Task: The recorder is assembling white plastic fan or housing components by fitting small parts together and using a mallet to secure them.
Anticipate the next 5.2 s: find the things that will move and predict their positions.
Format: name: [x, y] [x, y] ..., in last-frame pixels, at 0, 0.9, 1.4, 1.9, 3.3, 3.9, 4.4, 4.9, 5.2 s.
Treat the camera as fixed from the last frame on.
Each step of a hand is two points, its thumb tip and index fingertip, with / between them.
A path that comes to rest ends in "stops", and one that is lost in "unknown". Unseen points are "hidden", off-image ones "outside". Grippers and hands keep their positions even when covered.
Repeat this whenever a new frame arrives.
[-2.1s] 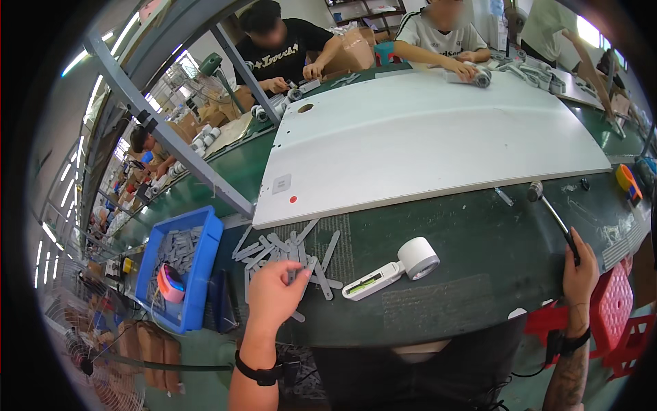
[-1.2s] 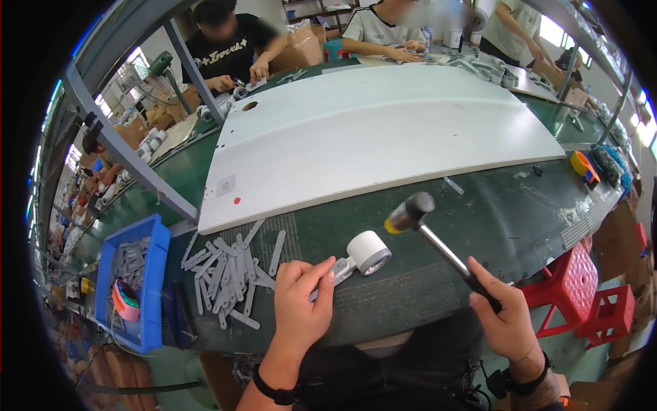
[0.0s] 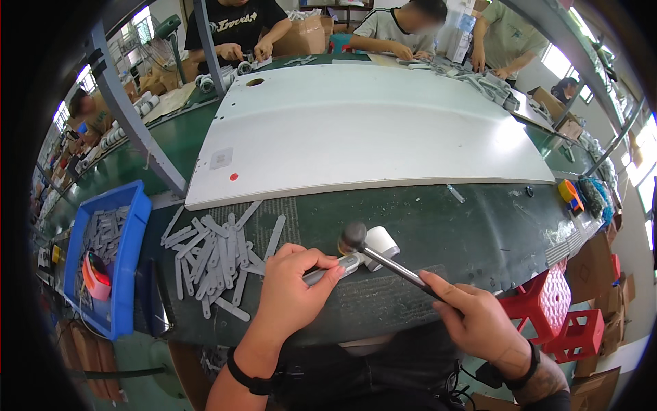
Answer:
mallet with black and yellow head: [392, 266] [374, 272] [359, 283] [368, 280] [491, 266] [452, 222] [452, 229] [453, 255] [454, 250]
white handheld fan: [359, 258] [348, 259] [350, 259] [351, 260] [453, 63] [453, 63] hidden hidden hidden
white handheld fan: hidden hidden hidden hidden hidden [257, 32] [257, 32] [257, 32] [365, 196]
left hand: [341, 272]/[334, 266] [320, 290]/[307, 279] [323, 292]/[302, 281] [326, 292]/[308, 282] [365, 228]/[353, 204] [281, 274]/[268, 267] [246, 264]/[236, 273] [355, 152]/[382, 136] [353, 175]/[367, 163]
right hand: [437, 307]/[424, 272] [432, 310]/[410, 276] [421, 315]/[399, 281] [426, 312]/[403, 280] [500, 303]/[511, 279] [477, 241]/[487, 240] [480, 246]/[489, 246] [485, 255]/[496, 261] [486, 253]/[497, 259]

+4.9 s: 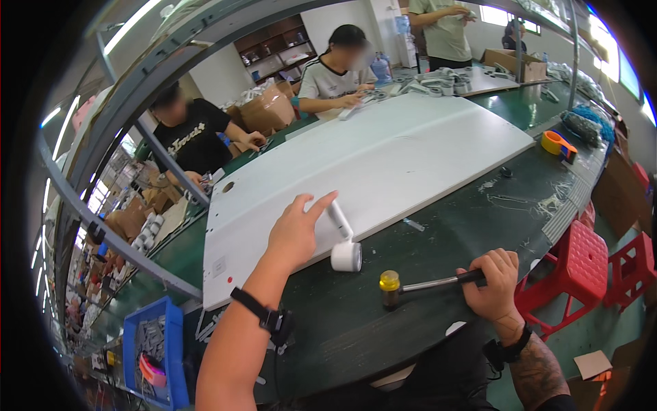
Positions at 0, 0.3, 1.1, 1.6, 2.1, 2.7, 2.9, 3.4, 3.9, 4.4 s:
mallet with black and yellow head: [429, 285] [428, 280] [435, 312] [321, 398] [323, 398] [324, 398] [324, 399] [407, 375] [473, 296] [470, 277]
white handheld fan: [344, 240] [334, 261] [330, 333] [329, 333] [329, 337] [329, 334] stops
left hand: [311, 227]/[328, 203] [317, 247]/[322, 233] [311, 360]/[295, 342] [310, 358]/[302, 348] [305, 363]/[295, 356] [303, 361]/[294, 355] [303, 359]/[295, 354] [260, 331]/[266, 323] [266, 322]/[272, 318] [280, 322]/[282, 316]
right hand: [465, 271]/[477, 273] [466, 268]/[478, 271] [456, 280]/[473, 282] [331, 361]/[315, 348] [330, 361]/[319, 348] [329, 364]/[311, 348] [332, 364]/[313, 348] [422, 336]/[421, 318] [472, 316]/[481, 319] [476, 301]/[492, 307]

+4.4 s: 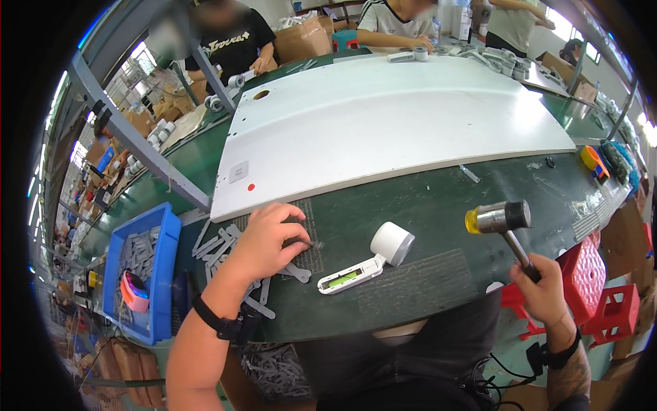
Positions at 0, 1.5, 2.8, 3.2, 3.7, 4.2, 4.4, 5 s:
mallet with black and yellow head: [512, 241] [427, 265] [421, 264] [397, 287] [415, 265] [399, 285] [410, 273] [417, 270]
grey plastic cover strip: [298, 239] [366, 265] [347, 272] [353, 273] stops
left hand: [302, 245]/[306, 238] [369, 275]/[362, 262] [360, 281]/[347, 267] [352, 287]/[337, 276] [355, 290]/[340, 281] stops
right hand: [513, 267]/[524, 278] [467, 312]/[457, 270] [468, 307]/[452, 267] [451, 321]/[429, 286] [455, 311]/[438, 270] [456, 320]/[430, 285] [454, 315]/[433, 279] [461, 310]/[441, 268]

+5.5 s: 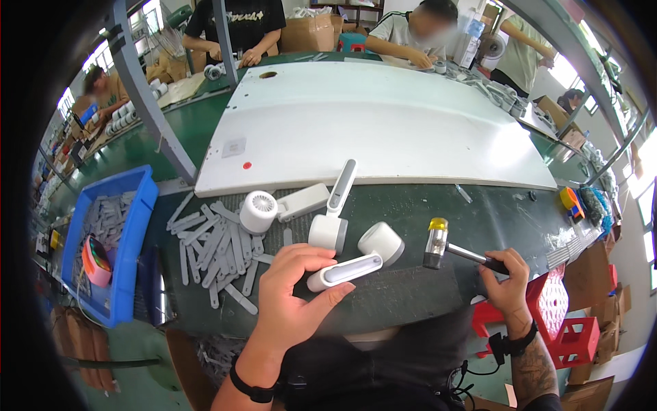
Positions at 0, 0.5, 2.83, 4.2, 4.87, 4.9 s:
white handheld fan: [365, 259] [330, 258] [336, 225] [302, 286] [327, 278] [330, 278]
grey plastic cover strip: [351, 270] [334, 257] hidden hidden hidden hidden
left hand: [351, 288]/[337, 265] [327, 241]/[314, 224] [315, 222]/[330, 228] [295, 324]/[281, 293] [288, 338]/[269, 322] [292, 335]/[274, 322]
right hand: [485, 268]/[490, 253] [379, 274]/[383, 253] [339, 251]/[342, 218] [315, 315]/[321, 273] [304, 347]/[296, 334] [308, 344]/[300, 332]

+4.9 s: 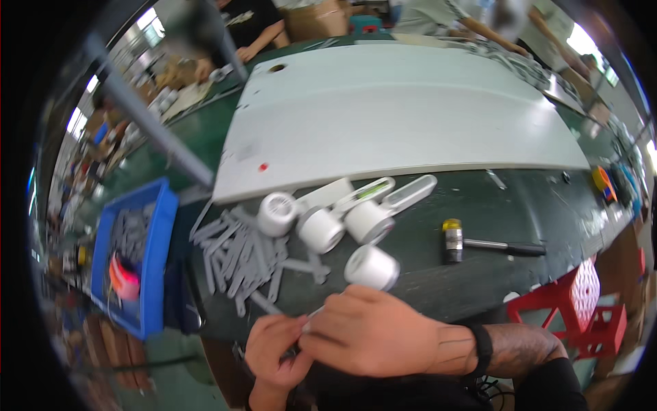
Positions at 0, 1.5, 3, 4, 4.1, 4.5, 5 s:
mallet with black and yellow head: [491, 246] [491, 246] [410, 294] [476, 220] [512, 198] [518, 192] [513, 189]
white handheld fan: [356, 282] [349, 290] [349, 282] [354, 289] [369, 286] [450, 124] [519, 72]
grey plastic cover strip: hidden [312, 324] [331, 305] [332, 304] [342, 301] [452, 117] hidden
white handheld fan: hidden hidden [319, 192] [319, 192] [319, 192] [319, 192] [362, 149]
left hand: [319, 339]/[300, 328] [322, 329]/[302, 324] [334, 318]/[314, 321] [326, 327]/[315, 312] [333, 327]/[324, 312] [411, 140]/[400, 129] [329, 171]/[324, 120]
right hand: [333, 353]/[324, 341] [328, 333]/[318, 325] [443, 332]/[424, 304] [501, 267]/[501, 233] [528, 236]/[531, 206] [536, 225]/[542, 202] [533, 225]/[537, 203]

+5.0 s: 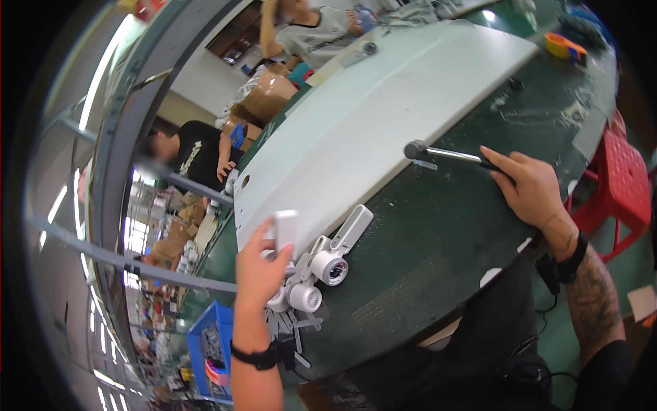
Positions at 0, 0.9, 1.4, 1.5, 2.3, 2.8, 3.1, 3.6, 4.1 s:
mallet with black and yellow head: [454, 155] [462, 177] [467, 179] [467, 179] [467, 179] [467, 179] [467, 179] [456, 174] [391, 303]
white handheld fan: [339, 249] [339, 249] [345, 249] [336, 248] [302, 269] [289, 279] [294, 280] [228, 328] [254, 310]
white handheld fan: [284, 236] [369, 310] [371, 309] [364, 314] stops
left hand: [291, 253]/[270, 221] [381, 328]/[364, 305] [377, 329]/[358, 300] [361, 329]/[341, 303] [288, 309]/[313, 303] [290, 316]/[316, 305] [302, 322]/[319, 304] [262, 340]/[269, 313] [248, 332]/[289, 321]
right hand: [498, 174]/[485, 149] [507, 180]/[495, 155] [368, 241]/[351, 227] [366, 247]/[350, 232] [314, 269]/[304, 199] [314, 311]/[262, 219] [319, 313]/[267, 220] [481, 174]/[482, 148] [424, 305]/[431, 308]

